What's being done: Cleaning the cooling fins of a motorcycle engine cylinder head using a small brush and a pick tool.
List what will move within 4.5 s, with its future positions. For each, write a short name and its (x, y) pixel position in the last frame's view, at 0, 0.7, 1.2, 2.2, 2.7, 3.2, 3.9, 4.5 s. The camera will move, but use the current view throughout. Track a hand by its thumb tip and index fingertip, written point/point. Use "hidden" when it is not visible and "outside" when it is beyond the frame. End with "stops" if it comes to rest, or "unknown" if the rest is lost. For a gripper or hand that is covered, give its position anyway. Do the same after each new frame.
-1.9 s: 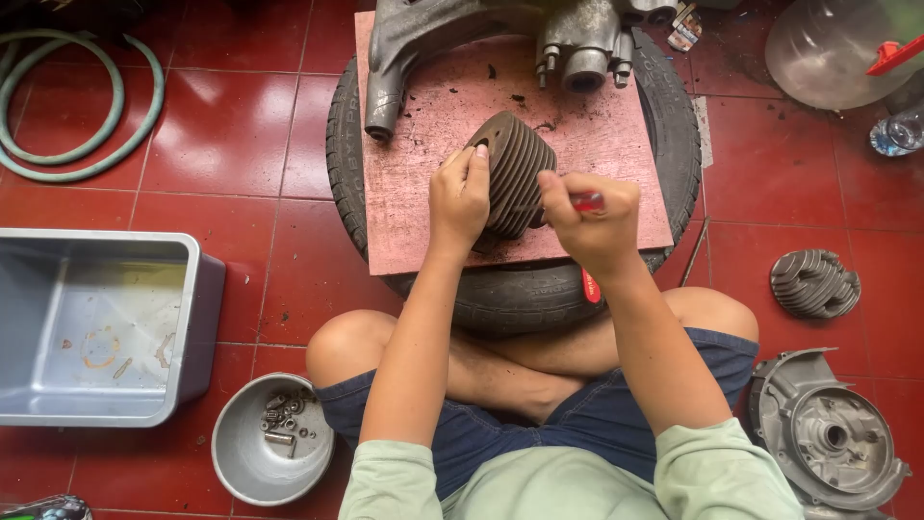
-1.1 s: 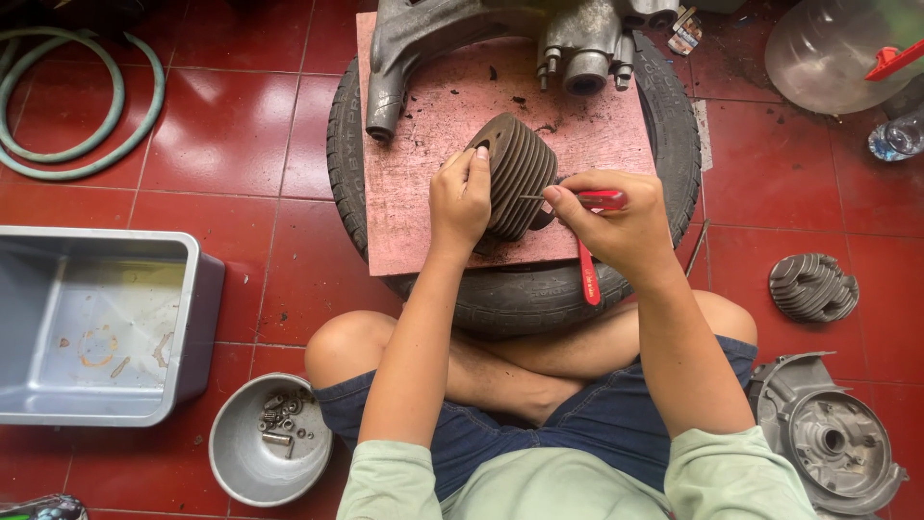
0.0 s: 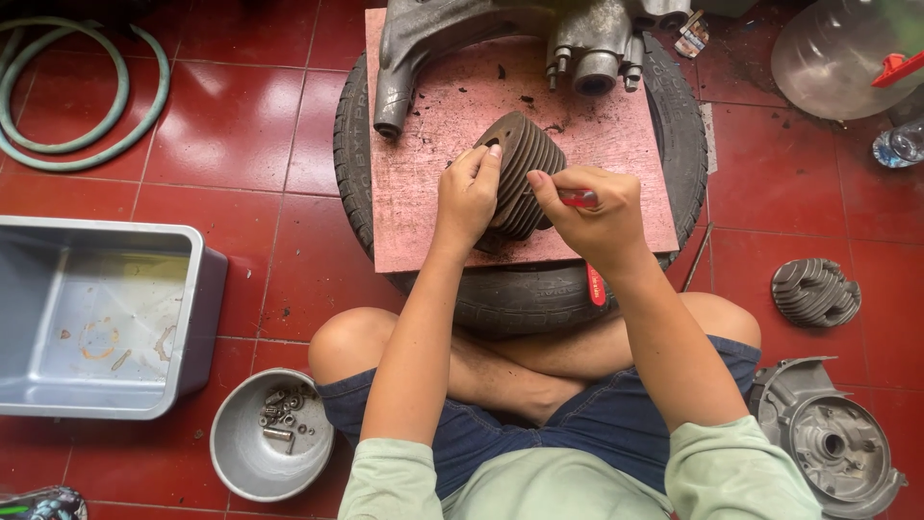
finned engine cylinder: (521, 172) (522, 171) (520, 172) (521, 172) (519, 173) (508, 181) (465, 153) (447, 158)
small red-handled screwdriver: (570, 199) (557, 223) (556, 223) (559, 234) (581, 209) (619, 198) (573, 223) (534, 218)
left hand: (498, 149)/(496, 181) (499, 150)/(499, 180) (497, 151)/(497, 181) (498, 149)/(496, 181) (544, 165)/(504, 188) (524, 141)/(502, 171) (457, 158)/(456, 169) (427, 148)/(416, 164)
right hand: (534, 173)/(549, 203) (521, 196)/(536, 227) (518, 200)/(537, 233) (523, 207)/(536, 238) (557, 180)/(560, 214) (630, 168)/(610, 197) (549, 210)/(555, 206) (515, 234)/(525, 210)

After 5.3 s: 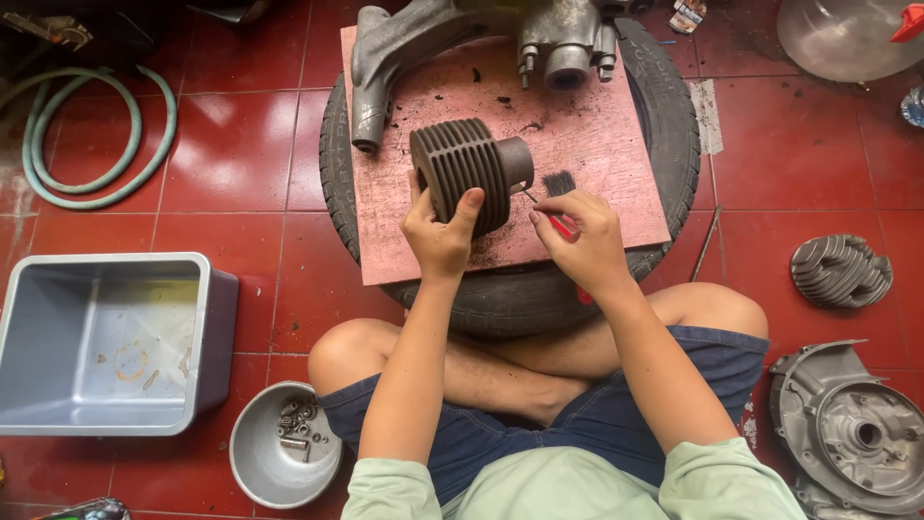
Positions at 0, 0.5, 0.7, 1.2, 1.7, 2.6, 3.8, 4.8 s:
finned engine cylinder: (468, 173) (439, 156) (446, 154) (471, 159) (473, 157) (458, 157) (459, 159) (472, 162)
small red-handled screwdriver: (550, 218) (556, 213) (559, 211) (555, 218) (533, 227) (506, 126) (505, 111) (523, 116)
left hand: (482, 188)/(467, 193) (419, 141)/(432, 152) (428, 132)/(435, 149) (466, 122)/(462, 147) (434, 125)/(456, 155) (420, 124)/(456, 162) (423, 125)/(453, 168) (439, 124)/(452, 179)
right hand: (536, 215)/(535, 212) (539, 215)/(541, 207) (538, 219)/(544, 207) (533, 224)/(541, 210) (517, 225)/(515, 224) (474, 101)/(496, 129) (472, 91)/(494, 124) (493, 101)/(512, 129)

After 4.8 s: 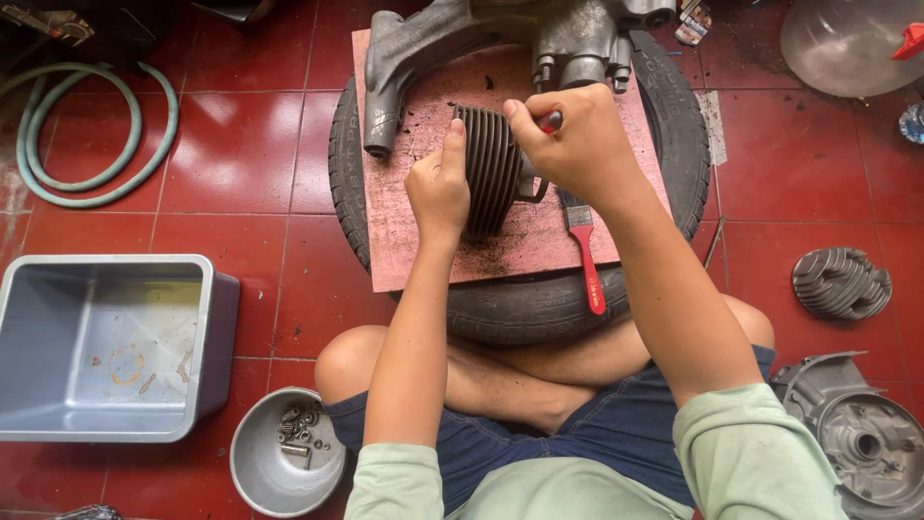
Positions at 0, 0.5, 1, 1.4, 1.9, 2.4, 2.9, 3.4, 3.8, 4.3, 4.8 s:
small red-handled screwdriver: (546, 124) (538, 110) (540, 113) (534, 146) (535, 111) (545, 102) (521, 121) (527, 139) (531, 142) (529, 160) (532, 149)
left hand: (455, 130)/(466, 186) (451, 132)/(473, 182) (451, 133)/(475, 178) (459, 128)/(476, 169) (457, 129)/(473, 184) (457, 129)/(472, 188) (457, 129)/(473, 186) (459, 127)/(477, 168) stops
right hand: (515, 108)/(534, 137) (507, 87)/(515, 122) (510, 87)/(525, 130) (506, 120)/(543, 162) (499, 89)/(515, 121) (517, 69)/(525, 112) (495, 99)/(519, 130) (493, 117)/(532, 162) (492, 120)/(536, 162) (492, 135)/(526, 174) (499, 115)/(534, 171)

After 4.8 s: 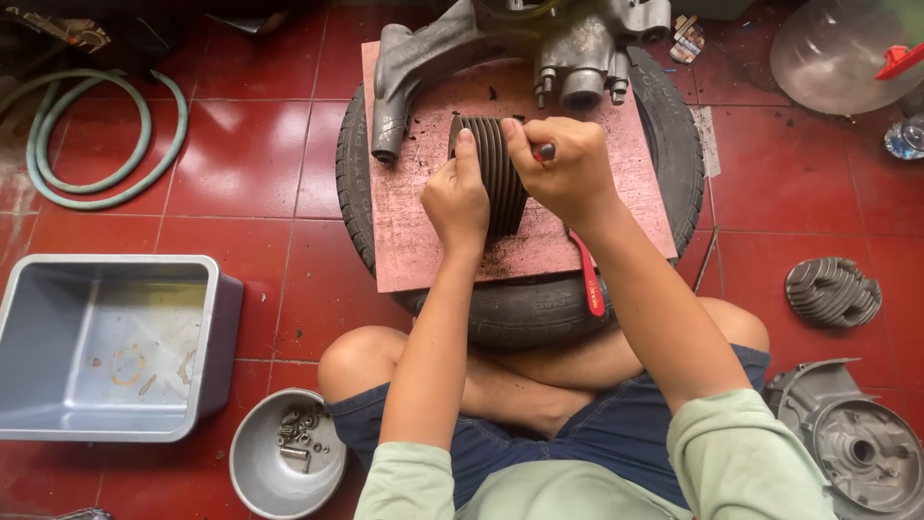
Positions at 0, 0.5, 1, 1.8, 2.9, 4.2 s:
small red-handled screwdriver: (540, 153) (552, 180) (546, 191) (527, 140) (530, 162) (516, 239)
right hand: (510, 121)/(542, 174) (522, 141)/(549, 194) (519, 157)/(551, 207) (498, 114)/(530, 161) (498, 142)/(521, 188) (492, 209)/(509, 241)

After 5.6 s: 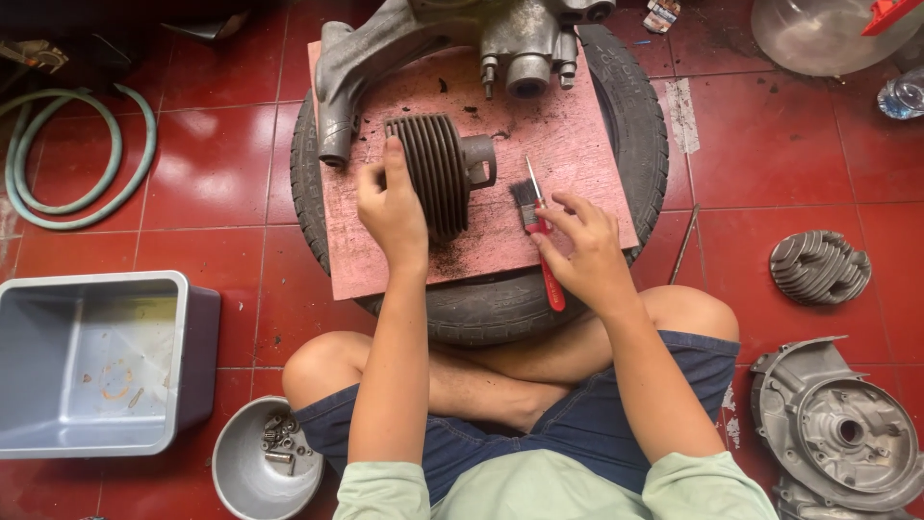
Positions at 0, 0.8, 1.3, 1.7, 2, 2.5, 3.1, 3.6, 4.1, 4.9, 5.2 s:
finned engine cylinder: (436, 170) (434, 128) (431, 128) (431, 128) (431, 128) (450, 151) (453, 163) (437, 180) (446, 178) (450, 179) (455, 181)
small red-handled screwdriver: (540, 199) (565, 187) (569, 186) (561, 183) (570, 187) (588, 182) stops
red-handled paintbrush: (540, 241) (540, 241) (540, 241) (540, 241) (542, 242) (555, 225) (549, 200) (467, 152) (505, 185) (506, 146) (513, 155)
left hand: (400, 146)/(408, 170) (483, 167)/(422, 135) (492, 200)/(498, 160) (532, 227)/(542, 203) (527, 220)/(535, 208) (418, 105)/(416, 88) (427, 158)/(434, 122) (411, 178)/(407, 143) (428, 168)/(431, 137) stops
right hand: (533, 235)/(536, 214) (529, 243)/(527, 227) (537, 243)/(527, 226) (541, 254)/(540, 230) (541, 268)/(542, 253) (576, 238)/(560, 220) (530, 198)/(528, 194) (438, 140)/(446, 155) (489, 173)/(493, 190) (492, 134)/(491, 148) (495, 141)/(494, 156)

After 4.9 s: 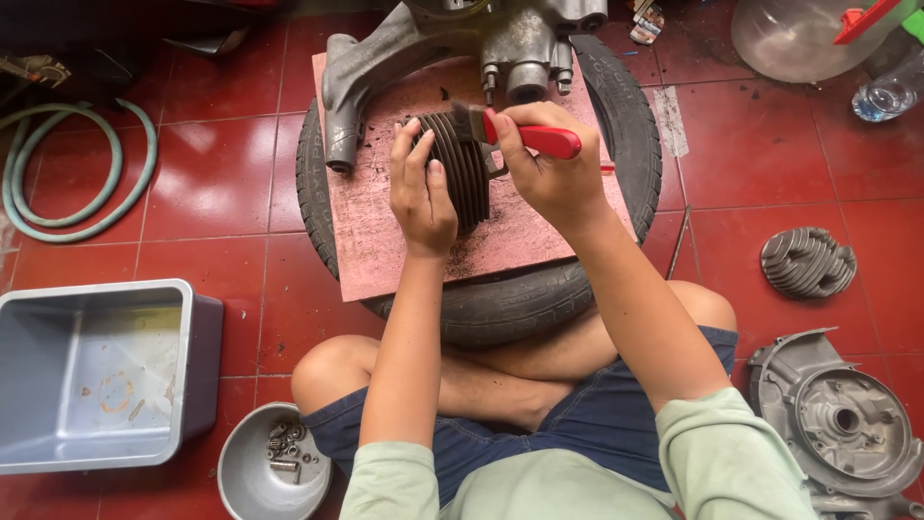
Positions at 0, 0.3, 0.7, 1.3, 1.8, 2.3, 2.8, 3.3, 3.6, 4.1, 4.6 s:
red-handled paintbrush: (510, 133) (516, 142) (519, 169) (520, 191) (514, 243) (488, 113) (493, 121) (501, 173) (509, 195) (498, 167) (495, 134)
right hand: (498, 119)/(495, 134) (500, 127)/(498, 142) (496, 155)/(500, 169) (498, 177)/(502, 188) (503, 235)/(507, 245) (472, 99)/(478, 109) (473, 106)/(480, 136) (485, 160)/(497, 181) (495, 180)/(498, 192) (490, 170)/(488, 166) (466, 127)/(489, 156)

